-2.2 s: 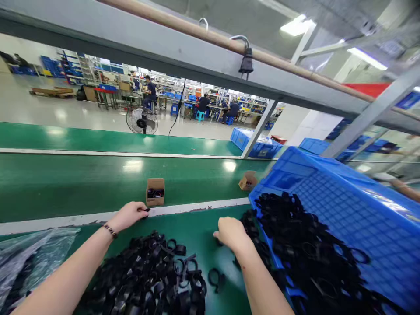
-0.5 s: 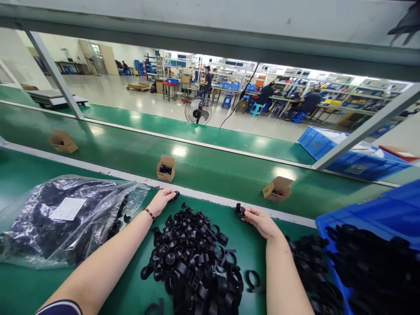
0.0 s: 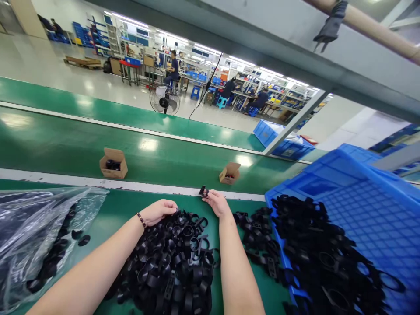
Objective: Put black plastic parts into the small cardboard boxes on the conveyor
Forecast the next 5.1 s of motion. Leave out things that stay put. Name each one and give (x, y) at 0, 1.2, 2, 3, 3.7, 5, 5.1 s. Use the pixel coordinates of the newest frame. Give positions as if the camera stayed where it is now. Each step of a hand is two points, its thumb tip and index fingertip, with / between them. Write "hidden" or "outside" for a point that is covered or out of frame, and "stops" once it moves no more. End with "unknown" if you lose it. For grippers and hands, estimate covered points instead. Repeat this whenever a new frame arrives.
small black plastic cap: (177, 210) (161, 193) hidden hidden hidden hidden hidden
black plastic ring clamp: (203, 192) (208, 171) hidden hidden hidden hidden hidden
black plastic ring clamp: hidden hidden hidden hidden (201, 220) (207, 173) (205, 174)
left hand: (177, 212)/(176, 213) (162, 192)/(160, 195) (175, 173)/(175, 176) (173, 202)/(172, 205) (169, 195)/(168, 198) stops
right hand: (208, 194)/(205, 194) (216, 182)/(213, 171) (212, 189)/(208, 186) (205, 197)/(203, 199) (200, 212)/(200, 216) (212, 182)/(207, 177) (210, 182)/(204, 179)

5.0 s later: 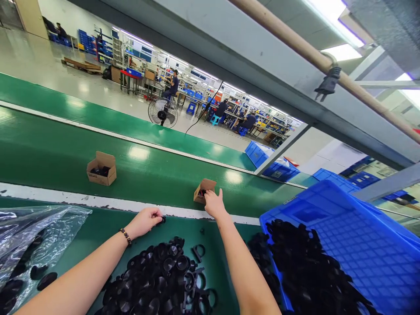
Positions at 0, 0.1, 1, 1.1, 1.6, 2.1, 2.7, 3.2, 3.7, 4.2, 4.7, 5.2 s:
black plastic ring clamp: (198, 252) (198, 252) (198, 252) (198, 252) (198, 252) (198, 252) (199, 252) (199, 252) (190, 233) (189, 217) (190, 216) (211, 202)
small black plastic cap: hidden hidden hidden hidden hidden (162, 227) (168, 231) (162, 219) (161, 222) (159, 219) (157, 215) (158, 220)
left hand: (163, 218)/(160, 221) (163, 218)/(160, 222) (174, 186)/(177, 177) (165, 191)/(170, 186) (161, 247)/(162, 246) (163, 226)/(162, 229) (171, 231)/(170, 232) (165, 219)/(160, 218) (160, 222)/(160, 223) (162, 220)/(160, 218) (158, 217)/(156, 215) (161, 218)/(159, 217)
right hand: (208, 203)/(203, 197) (206, 202)/(200, 198) (211, 213)/(208, 206) (210, 213)/(207, 205) (206, 213)/(202, 213) (207, 214)/(204, 216) (187, 227)/(182, 227) (208, 244)/(203, 250) (200, 235)/(194, 238) (193, 223)/(190, 224) (194, 222)/(190, 222) (212, 207)/(209, 206)

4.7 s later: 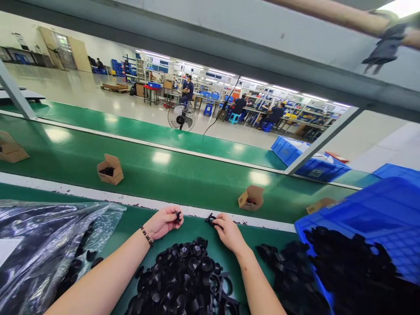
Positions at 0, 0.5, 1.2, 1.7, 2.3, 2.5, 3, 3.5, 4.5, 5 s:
black plastic ring clamp: (211, 219) (233, 205) (222, 195) hidden hidden hidden hidden hidden hidden hidden
small black plastic cap: (178, 215) (179, 220) (180, 222) (211, 188) hidden hidden hidden hidden hidden hidden
small black plastic cap: hidden hidden hidden hidden hidden hidden (195, 239) (193, 224) (189, 214) (190, 214)
black plastic ring clamp: hidden hidden hidden hidden hidden hidden hidden hidden (227, 220) (216, 189)
left hand: (179, 216)/(177, 215) (182, 218)/(180, 218) (182, 219)/(181, 220) (210, 187)/(209, 186) (196, 247)/(201, 242) (193, 245)/(197, 245) (194, 235)/(197, 239) (194, 225)/(192, 228) (189, 213)/(186, 216) (189, 215)/(187, 217)
right hand: (215, 225)/(211, 224) (233, 209)/(231, 208) (227, 206)/(222, 198) (235, 216)/(232, 205) (226, 215)/(220, 213) (209, 232)/(210, 233) (212, 234)/(214, 237) (246, 222)/(243, 224) (231, 225)/(225, 217) (220, 195)/(215, 193)

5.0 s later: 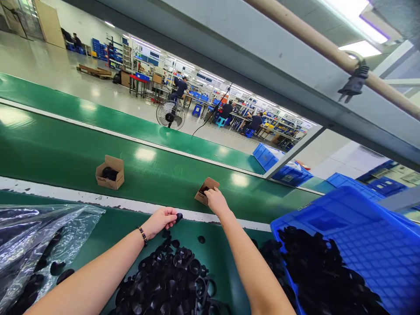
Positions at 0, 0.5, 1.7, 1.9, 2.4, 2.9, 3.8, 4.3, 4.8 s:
small black plastic cap: (179, 216) (179, 215) (170, 184) hidden hidden hidden hidden hidden hidden
black plastic ring clamp: (205, 191) (192, 190) hidden hidden hidden hidden hidden hidden hidden
black plastic ring clamp: hidden hidden hidden hidden hidden hidden (225, 233) (241, 200) (223, 203)
left hand: (179, 217)/(176, 219) (178, 216)/(176, 219) (163, 193)/(170, 186) (153, 185)/(160, 173) (171, 229)/(171, 229) (175, 233)/(172, 242) (169, 225)/(168, 230) stops
right hand: (209, 196)/(204, 194) (195, 199)/(193, 197) (224, 223)/(218, 217) (225, 222)/(220, 217) (218, 230)/(213, 226) (212, 236)/(210, 240) (227, 238)/(226, 238) (243, 206)/(240, 206) (226, 205)/(224, 203)

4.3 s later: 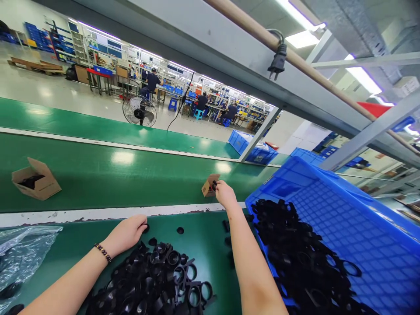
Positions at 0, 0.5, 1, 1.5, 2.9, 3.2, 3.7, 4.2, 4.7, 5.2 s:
small black plastic cap: (146, 228) (146, 227) (144, 228) (176, 188) hidden hidden hidden hidden hidden hidden
black plastic ring clamp: (215, 186) (199, 192) (191, 187) hidden hidden hidden hidden hidden hidden hidden
small black plastic cap: hidden hidden hidden hidden (153, 236) (148, 220) (146, 220) (143, 223) (145, 231) (146, 232)
black plastic ring clamp: hidden hidden (228, 226) (228, 226) (228, 226) (228, 226) (210, 219) (192, 213) (189, 213) (187, 211)
left hand: (145, 225)/(143, 230) (144, 224)/(145, 228) (143, 223)/(145, 228) (174, 187)/(174, 190) (154, 231)/(155, 237) (147, 217)/(147, 221) (145, 218)/(148, 220) (147, 224)/(148, 225) (152, 232)/(153, 230) (144, 228)/(146, 231)
right hand: (217, 190)/(215, 191) (203, 193)/(201, 191) (198, 186)/(197, 183) (201, 201)/(198, 198) (190, 205)/(186, 207) (179, 231)/(182, 230) (227, 225)/(225, 221) (187, 214)/(191, 212) (190, 218)/(191, 218) (190, 216)/(190, 218)

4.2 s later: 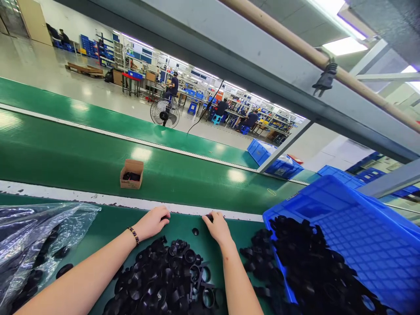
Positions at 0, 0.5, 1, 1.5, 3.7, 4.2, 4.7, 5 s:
small black plastic cap: (165, 218) (167, 225) (167, 227) (170, 225) hidden (151, 221) (150, 218) (150, 218)
black plastic ring clamp: (209, 217) (206, 217) (205, 215) (203, 212) (209, 236) (209, 233) (209, 230) (208, 229)
left hand: (169, 219)/(169, 221) (173, 228)/(174, 226) (166, 223)/(167, 227) (169, 223)/(170, 227) unknown
right hand: (205, 217)/(207, 216) (207, 222)/(208, 222) (207, 220)/(207, 222) (205, 218)/(204, 220) (208, 245)/(210, 242) (210, 241)/(210, 238) stops

